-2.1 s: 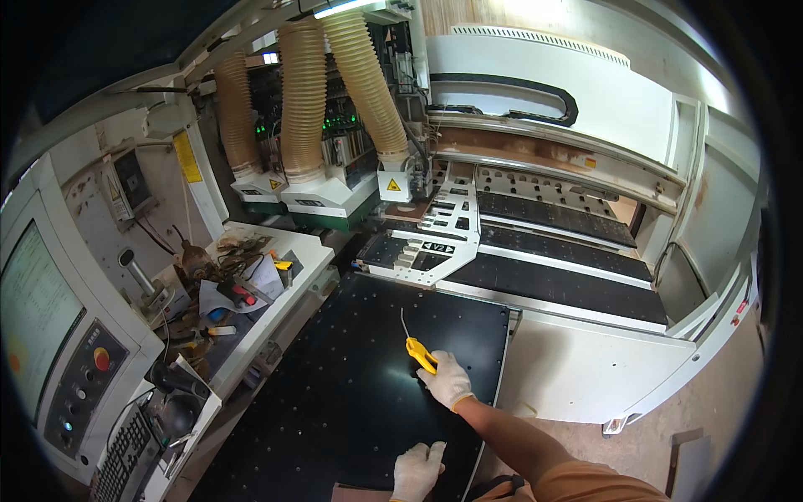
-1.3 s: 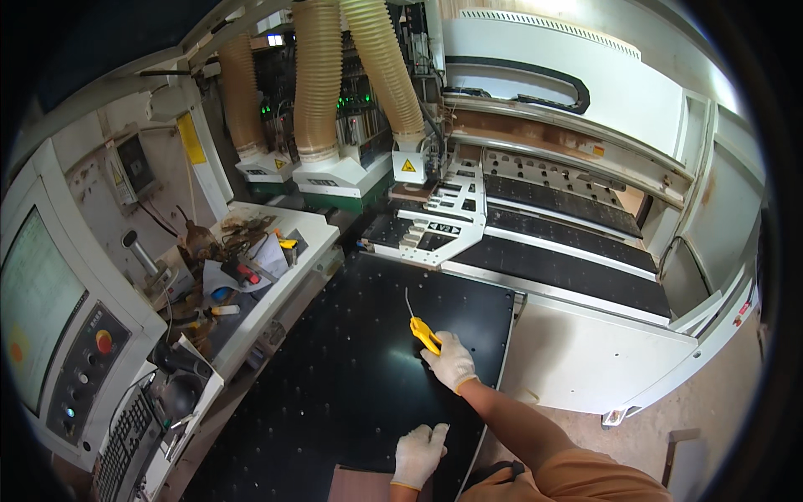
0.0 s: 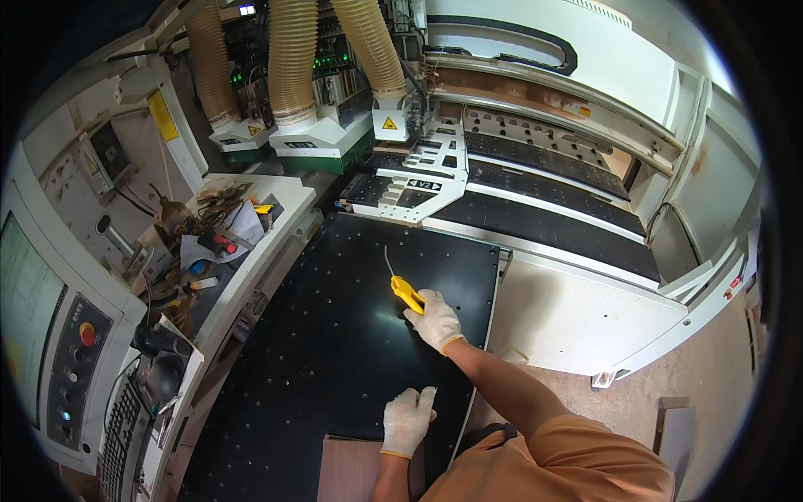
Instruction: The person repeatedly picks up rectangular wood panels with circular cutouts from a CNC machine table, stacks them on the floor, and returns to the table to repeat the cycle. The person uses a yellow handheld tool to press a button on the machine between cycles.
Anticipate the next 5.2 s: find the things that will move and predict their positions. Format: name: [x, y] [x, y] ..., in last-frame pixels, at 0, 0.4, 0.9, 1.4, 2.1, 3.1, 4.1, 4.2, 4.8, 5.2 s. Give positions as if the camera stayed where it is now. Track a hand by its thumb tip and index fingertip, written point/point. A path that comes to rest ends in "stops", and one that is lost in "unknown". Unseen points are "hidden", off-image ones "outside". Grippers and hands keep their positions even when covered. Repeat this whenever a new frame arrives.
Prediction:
yellow air blow gun: [406, 294] [407, 294] [407, 294] [406, 293] [406, 293] [407, 292] [523, 276] [550, 282] [486, 295] [491, 288]

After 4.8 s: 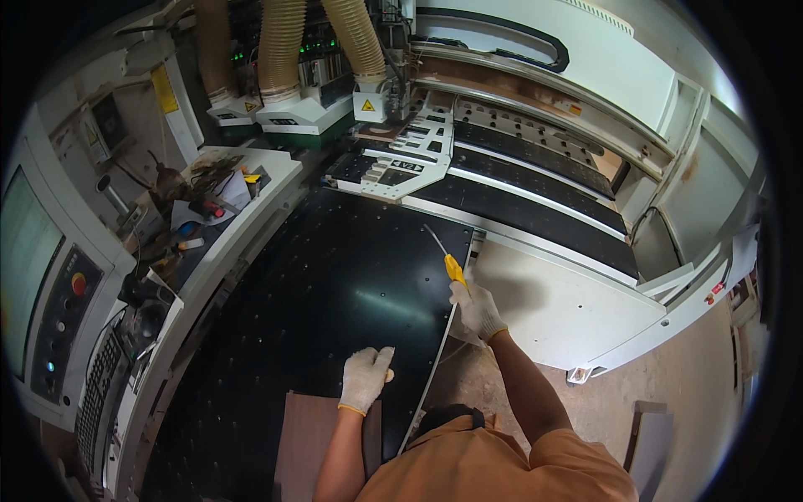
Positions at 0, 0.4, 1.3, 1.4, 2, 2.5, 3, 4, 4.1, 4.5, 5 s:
yellow air blow gun: [454, 269] [460, 262] [422, 324] [421, 321] [469, 294] [476, 288] [476, 305] hidden hidden hidden hidden
brown panel with circular cutout: [380, 131] [380, 131] [380, 131] [380, 131] [380, 131] [380, 131] [380, 131] [303, 233] [313, 251] [334, 299] [332, 301]
plain brown wood panel: [314, 449] [314, 449] [314, 449] [314, 449] [314, 449] [332, 462] [336, 460] [334, 464] [332, 463] [323, 460] [312, 408]
left hand: [390, 348]/[383, 370] [389, 348]/[381, 372] [377, 346]/[377, 371] [377, 346]/[377, 371] [350, 442]/[341, 442] outside outside outside outside outside [365, 488]/[337, 487]
right hand: [455, 283]/[455, 290] [458, 277]/[458, 289] [432, 312]/[436, 329] [432, 309]/[436, 327] [452, 306]/[455, 294] [455, 310]/[451, 305] [455, 325]/[450, 319] [301, 270]/[295, 252] [318, 291]/[308, 271] [357, 352]/[341, 329] [358, 414]/[342, 419]

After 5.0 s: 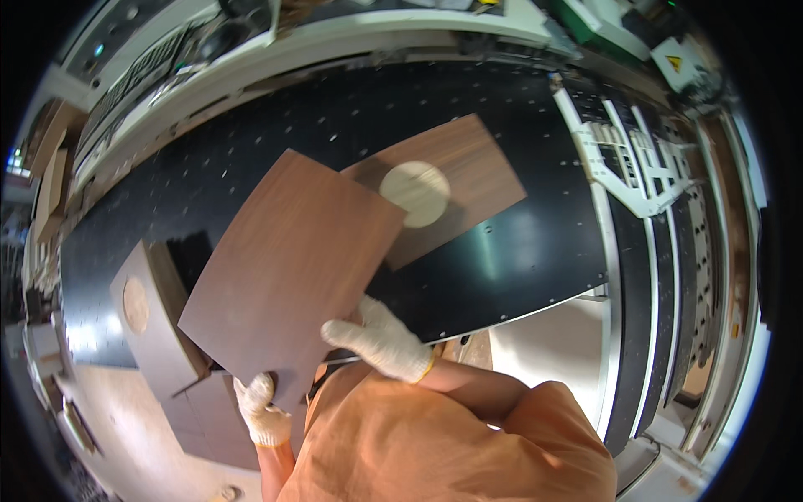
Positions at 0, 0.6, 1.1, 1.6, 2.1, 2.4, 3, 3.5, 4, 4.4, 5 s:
brown panel with circular cutout: [439, 188] [438, 169] [438, 178] [440, 187] [458, 218] [459, 242] [426, 315] [156, 349] [151, 334] [177, 318] [190, 383]
stack of brown panels with circular cutouts: [153, 319] [153, 319] [153, 319] [153, 319] [153, 319] [153, 319] [153, 319] [153, 319] [153, 319] [177, 324] [188, 381]
plain brown wood panel: [291, 274] [534, 76] [552, 74] [582, 81] [563, 90] [554, 132] [554, 132] hidden hidden hidden hidden
left hand: [259, 378]/[247, 340] [408, 267]/[399, 231] [396, 269]/[397, 239] [402, 279]/[406, 246] [416, 319]/[404, 317] [444, 358]/[422, 363] [417, 391]/[407, 380] [171, 400]/[191, 402] [181, 406]/[187, 403] [215, 380]/[235, 376] [208, 450]/[225, 426]
right hand: [324, 326]/[311, 303] [516, 97]/[515, 102] [491, 104]/[520, 105] [527, 106]/[532, 103] [532, 105]/[534, 102] [516, 218]/[528, 190] [490, 354]/[486, 339] [193, 350]/[210, 348] [130, 286]/[112, 237] [140, 270]/[148, 258] [155, 340]/[167, 303]

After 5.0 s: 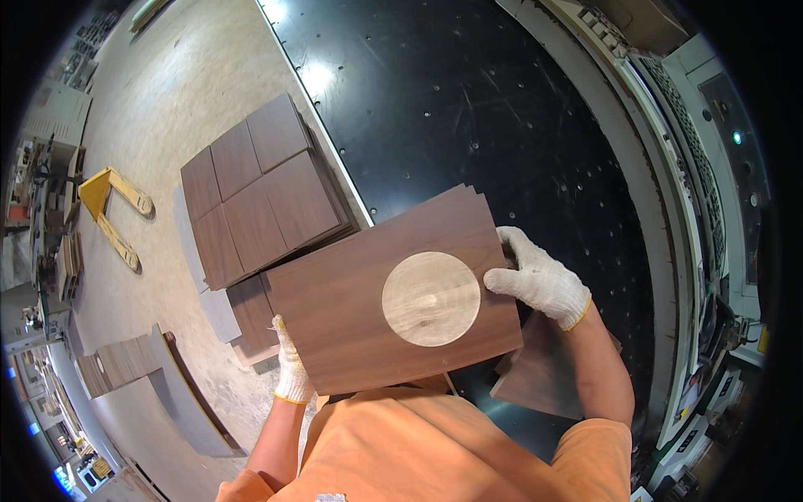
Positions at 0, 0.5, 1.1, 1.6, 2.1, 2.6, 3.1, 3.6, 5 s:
brown panel with circular cutout: [395, 299] [385, 272] [433, 283] [436, 283] [436, 280] [445, 276] [447, 259] [313, 367] [149, 398]
stack of brown panels with circular cutouts: [393, 291] [385, 265] [433, 220] [436, 217] [434, 215] [437, 215] [447, 204] [295, 354] [146, 396]
left hand: [272, 313]/[309, 307] [273, 263]/[289, 261] [288, 205]/[303, 188] [283, 191]/[299, 180] [278, 186]/[302, 180] [306, 200]/[319, 183] [317, 203]/[323, 188] [276, 363]/[284, 354] [171, 418]/[173, 412]
right hand: [481, 278]/[491, 234] [475, 283]/[480, 211] [514, 265]/[531, 194] [511, 276]/[520, 217] [515, 272]/[522, 217] [537, 252]/[524, 227] [535, 270]/[537, 232] [334, 401]/[313, 329] [121, 394]/[122, 376]

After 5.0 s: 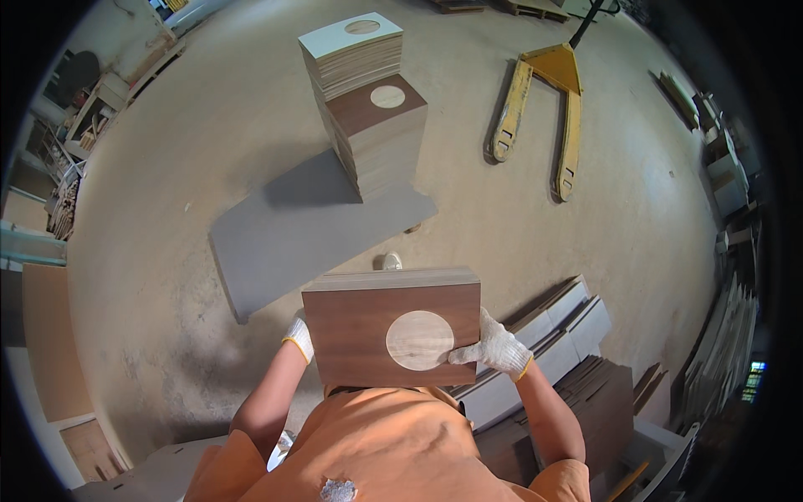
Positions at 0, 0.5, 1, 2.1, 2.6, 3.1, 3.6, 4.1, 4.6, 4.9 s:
brown panel with circular cutout: [393, 335] [414, 154] [397, 112] [400, 108] [393, 106] [392, 108] [403, 115] [408, 118] [412, 125] [414, 140]
stack of brown panels with circular cutouts: [393, 323] [413, 149] [395, 111] [389, 119] [382, 117] [382, 117] [390, 126] [395, 129] [400, 134] [409, 144]
left hand: [320, 310]/[331, 309] [346, 157]/[359, 158] [334, 139]/[341, 138] [389, 158]/[364, 156] [379, 150]/[362, 149] [356, 146]/[360, 157] [336, 136]/[348, 153] [336, 138]/[348, 152] [338, 141]/[349, 156] [344, 149]/[346, 161]
right hand: [449, 359]/[458, 305] [463, 124]/[455, 118] [430, 78]/[420, 91] [430, 75]/[439, 96] [427, 77]/[429, 93] [429, 77]/[432, 94] [424, 110]/[419, 108] [435, 119]/[429, 119] [445, 129]/[439, 130] [443, 129]/[440, 131]

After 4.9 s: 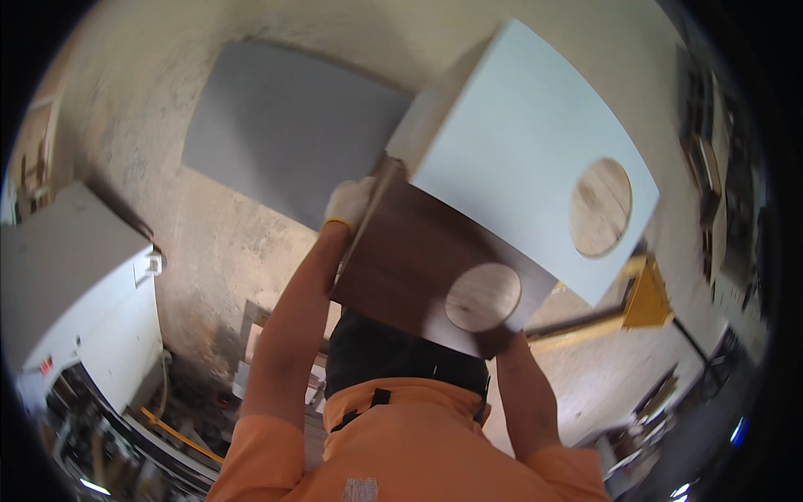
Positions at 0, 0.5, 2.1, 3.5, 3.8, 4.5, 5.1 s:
yellow air blow gun: hidden hidden hidden [154, 430] [147, 429] [129, 426] [143, 434]
brown panel with circular cutout: [439, 270] [388, 248] hidden hidden hidden hidden hidden
stack of brown panels with circular cutouts: [430, 266] [388, 248] hidden hidden hidden hidden hidden
left hand: [374, 185]/[366, 187] [323, 183]/[330, 178] [245, 386]/[261, 392] [170, 433]/[175, 428] [177, 448]/[179, 442] [161, 450]/[167, 447] [165, 454]/[170, 453]
right hand: [476, 290]/[480, 274] [492, 252]/[481, 247] [235, 278]/[243, 284] [163, 414]/[166, 413] [166, 409]/[167, 409] [136, 427]/[136, 424] [148, 435]/[144, 431]

